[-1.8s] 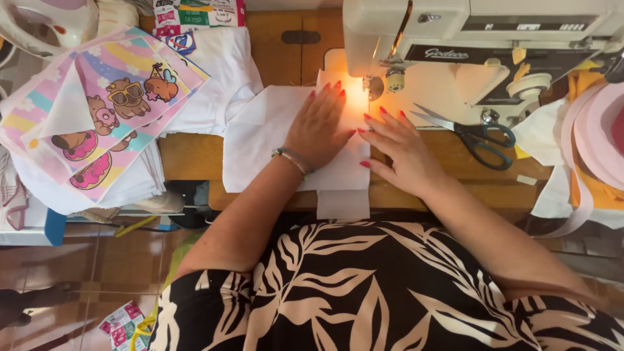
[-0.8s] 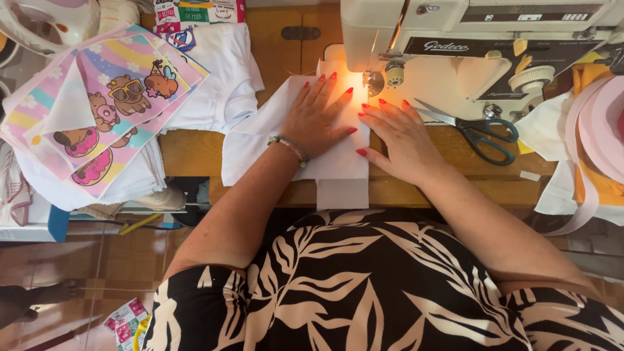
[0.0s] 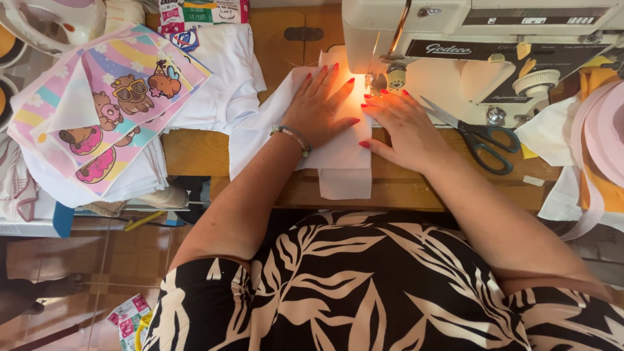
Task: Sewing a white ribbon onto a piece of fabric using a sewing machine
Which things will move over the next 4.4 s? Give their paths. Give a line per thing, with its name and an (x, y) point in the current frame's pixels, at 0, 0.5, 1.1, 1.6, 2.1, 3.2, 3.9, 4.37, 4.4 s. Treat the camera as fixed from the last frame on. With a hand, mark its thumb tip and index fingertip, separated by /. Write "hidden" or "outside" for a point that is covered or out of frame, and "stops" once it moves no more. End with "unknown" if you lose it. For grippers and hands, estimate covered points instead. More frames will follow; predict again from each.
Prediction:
white fabric piece with strip: (320, 128) (321, 121) (320, 111) (321, 103) (322, 95) (320, 85) (322, 78) (321, 70) (321, 70)
left hand: (357, 122)/(352, 83) (355, 111)/(350, 77) (354, 103)/(351, 69) (356, 97)/(350, 63) (356, 90)/(349, 56) (358, 97)/(347, 60) (359, 89)/(346, 55) (360, 81)/(347, 44) (360, 80)/(348, 44)
right hand: (363, 144)/(366, 112) (366, 141)/(359, 118) (362, 150)/(358, 120) (362, 148)/(359, 119) (362, 152)/(358, 124) (365, 144)/(363, 116) (364, 137)/(367, 109) (363, 141)/(363, 108) (362, 143)/(361, 109)

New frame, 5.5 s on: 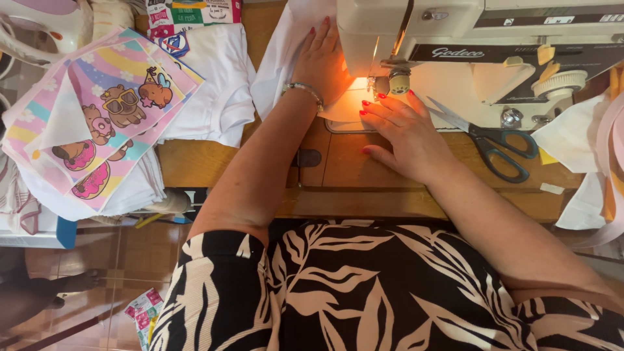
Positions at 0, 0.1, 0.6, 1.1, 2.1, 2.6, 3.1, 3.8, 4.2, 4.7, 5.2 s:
white fabric piece with strip: (308, 59) (308, 58) (314, 54) (308, 81) (330, 137) (328, 135) (329, 135) (333, 137) (333, 133) (332, 133) (332, 128)
left hand: (350, 66)/(348, 24) (349, 66)/(346, 22) (285, 103)/(298, 74) (319, 138)/(308, 132) (363, 115)/(351, 81) (380, 125)/(361, 83) (382, 127)/(367, 85) (385, 131)/(371, 86) (377, 117)/(371, 81) (373, 115)/(371, 80) (373, 112)/(369, 78)
right hand: (363, 149)/(363, 116) (365, 148)/(364, 117) (415, 83)/(410, 83) (411, 64)/(414, 43) (530, 85)/(501, 85) unknown

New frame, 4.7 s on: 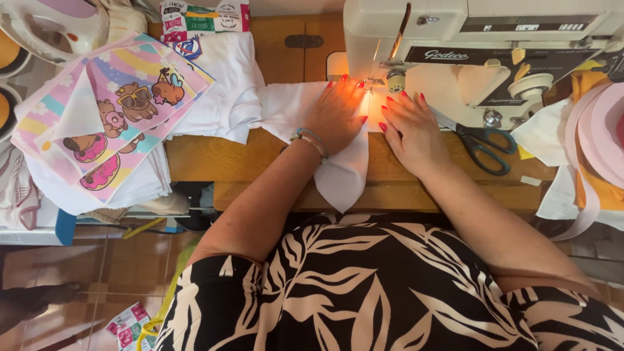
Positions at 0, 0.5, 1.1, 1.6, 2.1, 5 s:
white fabric piece with strip: (328, 134) (327, 130) (329, 122) (329, 115) (325, 112) (321, 90)
left hand: (365, 117)/(364, 85) (366, 115)/(362, 84) (367, 107)/(361, 80) (366, 97)/(363, 86) (364, 120)/(360, 93) (372, 115)/(365, 81)
right hand: (382, 125)/(383, 113) (377, 135)/(374, 123) (381, 131)/(377, 118) stops

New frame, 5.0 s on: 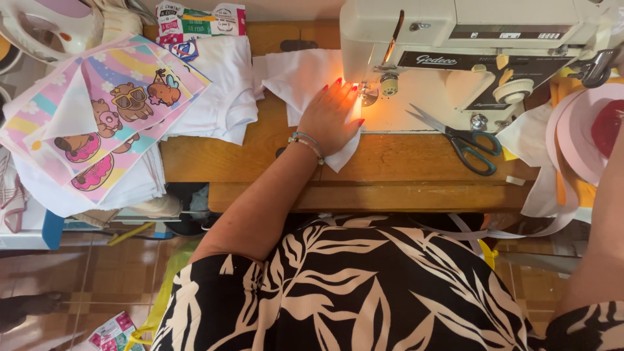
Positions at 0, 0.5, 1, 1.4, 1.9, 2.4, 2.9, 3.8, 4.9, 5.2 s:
white fabric piece with strip: (314, 96) (316, 94) (318, 91) (316, 99) (313, 102) (319, 102) (353, 140) (349, 141) (334, 153) (328, 166)
black and teal scissors: (459, 137) (459, 137) (459, 137) (459, 137) (459, 137) (459, 137) (459, 137) (475, 175) (399, 198) (427, 176)
left hand: (364, 120)/(357, 87) (365, 119)/(357, 88) (363, 119)/(358, 89) (366, 126)/(359, 95) (364, 128)/(356, 96) (338, 101)/(325, 85) (334, 116)/(310, 116) (332, 98)/(317, 94) (342, 113)/(333, 107) (329, 134)/(323, 136)

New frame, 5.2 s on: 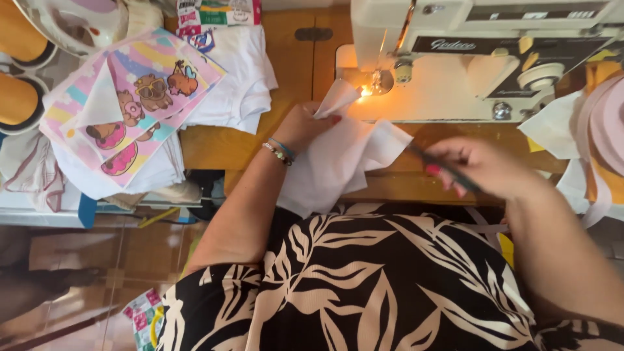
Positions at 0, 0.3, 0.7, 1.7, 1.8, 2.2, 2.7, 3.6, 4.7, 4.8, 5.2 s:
white fabric piece with strip: (339, 154) (338, 155) (337, 157) (337, 154) (337, 153) (347, 165) (355, 184) (354, 193) (357, 197) (352, 196) (344, 204)
black and teal scissors: (434, 162) (400, 142) (404, 141) (394, 149) (401, 155) (408, 191) (378, 230) (370, 238) (381, 233) (384, 231) (381, 237)
left hand: (340, 121)/(334, 123) (341, 126)/(339, 124) (341, 125)/(339, 127) (342, 127)/(336, 127) (341, 128)/(334, 126) (361, 161)/(359, 157) (369, 186)/(366, 177) (373, 193)/(368, 183) (374, 200)/(370, 190) (369, 197)/(365, 187) (361, 188)/(357, 182)
right hand: (435, 171)/(425, 159) (408, 149)/(404, 151) (407, 153)/(406, 156) (399, 160)/(399, 160) (408, 166)/(408, 164) (439, 209)/(426, 174) (404, 222)/(407, 188) (413, 234)/(405, 204) stops

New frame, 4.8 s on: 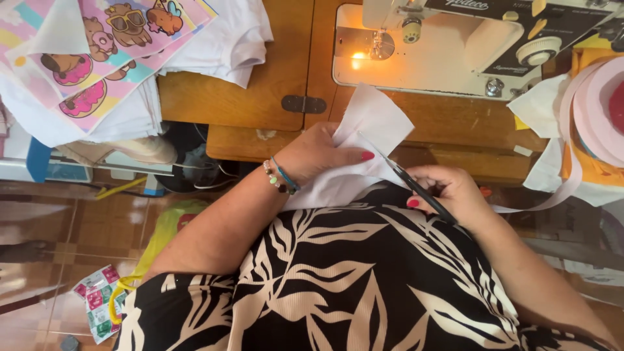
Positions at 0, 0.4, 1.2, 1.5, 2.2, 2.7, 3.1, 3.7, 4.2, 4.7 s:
white fabric piece with strip: (353, 156) (344, 163) (338, 157) (339, 152) (331, 157) (333, 157) (337, 150) (342, 150) (347, 155) (348, 155)
black and teal scissors: (405, 176) (404, 174) (402, 166) (402, 167) (396, 167) (396, 164) (397, 163) (395, 159) (395, 155) (393, 154)
left hand: (372, 156)/(366, 149) (365, 146)/(359, 142) (354, 117)/(349, 130) (356, 125)/(352, 131) (362, 133)/(355, 133) (356, 133)/(350, 134) (363, 135)/(354, 135) (359, 129)/(352, 131) (361, 122)/(363, 129) (361, 123)/(362, 131)
right hand: (408, 203)/(404, 175) (408, 203)/(403, 172) (408, 196)/(403, 165) (408, 195)/(401, 166) (399, 193)/(395, 163) (395, 192)/(393, 160) (398, 191)/(397, 162) (394, 186)/(392, 157) (393, 181)/(391, 152) (391, 177)/(390, 151)

